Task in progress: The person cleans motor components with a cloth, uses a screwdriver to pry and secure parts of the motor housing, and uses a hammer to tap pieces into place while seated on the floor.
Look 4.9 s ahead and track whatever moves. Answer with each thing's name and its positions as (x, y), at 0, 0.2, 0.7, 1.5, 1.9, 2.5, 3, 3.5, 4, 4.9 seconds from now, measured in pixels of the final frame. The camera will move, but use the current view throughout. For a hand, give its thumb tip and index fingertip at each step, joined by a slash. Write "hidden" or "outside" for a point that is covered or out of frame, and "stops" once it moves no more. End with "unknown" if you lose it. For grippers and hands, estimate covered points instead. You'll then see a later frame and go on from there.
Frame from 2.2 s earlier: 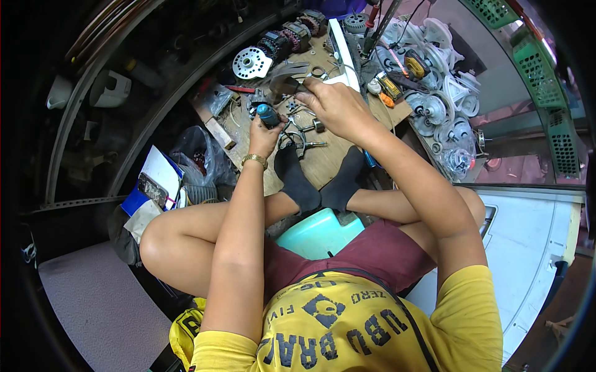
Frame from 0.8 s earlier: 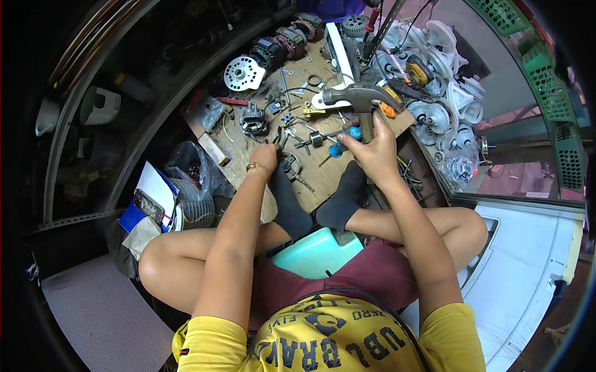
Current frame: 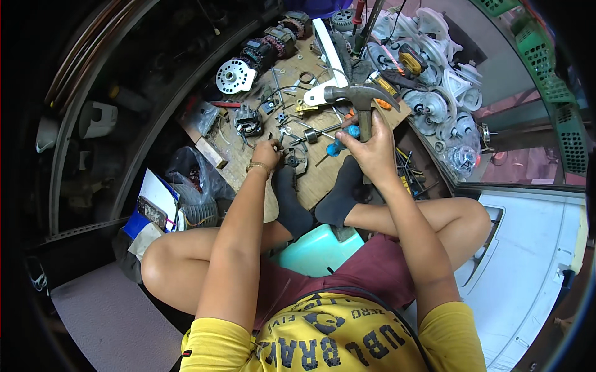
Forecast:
claw hammer with wooden handle: (362, 104) (359, 102) (351, 100) (337, 112) (407, 135) (398, 128) (393, 131) (370, 136) (353, 134) (337, 125)
blue-handled screwdriver: (341, 142) (339, 142) (331, 137) (325, 141) (339, 151) (335, 151) (330, 151) (324, 147) (321, 144) (328, 144)
left hand: (279, 154)/(280, 148) (281, 159)/(281, 154) (285, 157)/(284, 152) (334, 152)/(324, 124) (338, 155)/(330, 147) (333, 158)/(325, 144) (326, 157)/(321, 146) (319, 155)/(315, 143) (317, 150)/(314, 140) (335, 147)/(326, 135)
right hand: (339, 135)/(353, 116) (337, 133)/(349, 117) (326, 133)/(341, 115) (323, 143)/(329, 124) (406, 138)/(393, 137) (395, 138)/(388, 137) (393, 141)/(386, 141) (366, 149)/(364, 148) (355, 149)/(359, 143) (326, 149)/(337, 134)

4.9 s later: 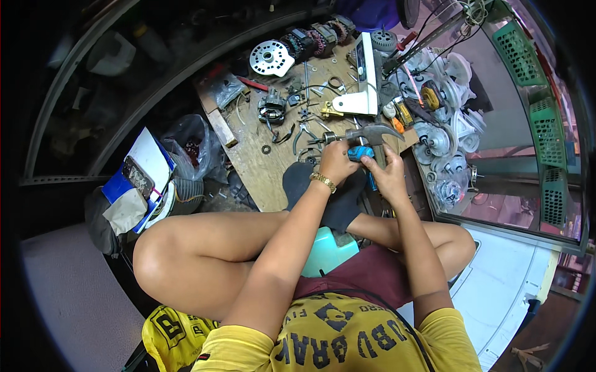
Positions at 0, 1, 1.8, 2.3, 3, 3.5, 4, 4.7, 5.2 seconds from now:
claw hammer with wooden handle: (376, 139) (402, 153) (417, 157) (417, 157) (403, 154) (418, 147) (416, 153) (457, 126) (367, 106)
blue-handled screwdriver: (359, 153) (346, 139) (359, 146) (364, 147) (362, 150) (360, 147) (359, 142) (349, 133) (341, 124)
left hand: (361, 158)/(355, 144) (352, 141)/(345, 137) (359, 148)/(353, 144) (362, 147)/(356, 145) (362, 151)/(357, 145) (357, 148)/(353, 143) (355, 148)/(351, 141) (348, 140)/(344, 132) (340, 137)/(333, 119)
right hand: (361, 159)/(371, 147) (396, 167)/(397, 164) (411, 169)/(408, 169) (412, 168)/(410, 169) (400, 163)/(402, 160) (411, 158)/(412, 156) (412, 163)/(410, 165) (417, 136)/(414, 140) (353, 122)/(364, 112)

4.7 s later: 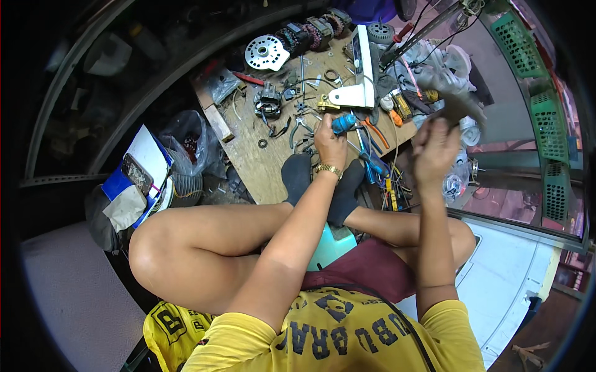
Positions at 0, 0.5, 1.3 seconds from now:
claw hammer with wooden handle: (452, 113) (358, 96) (339, 98)
blue-handled screwdriver: (343, 124) (333, 114) (323, 126)
left hand: (342, 131)/(337, 123) (333, 128)/(325, 110) (312, 139)/(317, 117)
right hand: (409, 124)/(407, 129) (344, 112)/(357, 102) (325, 117)/(343, 112)

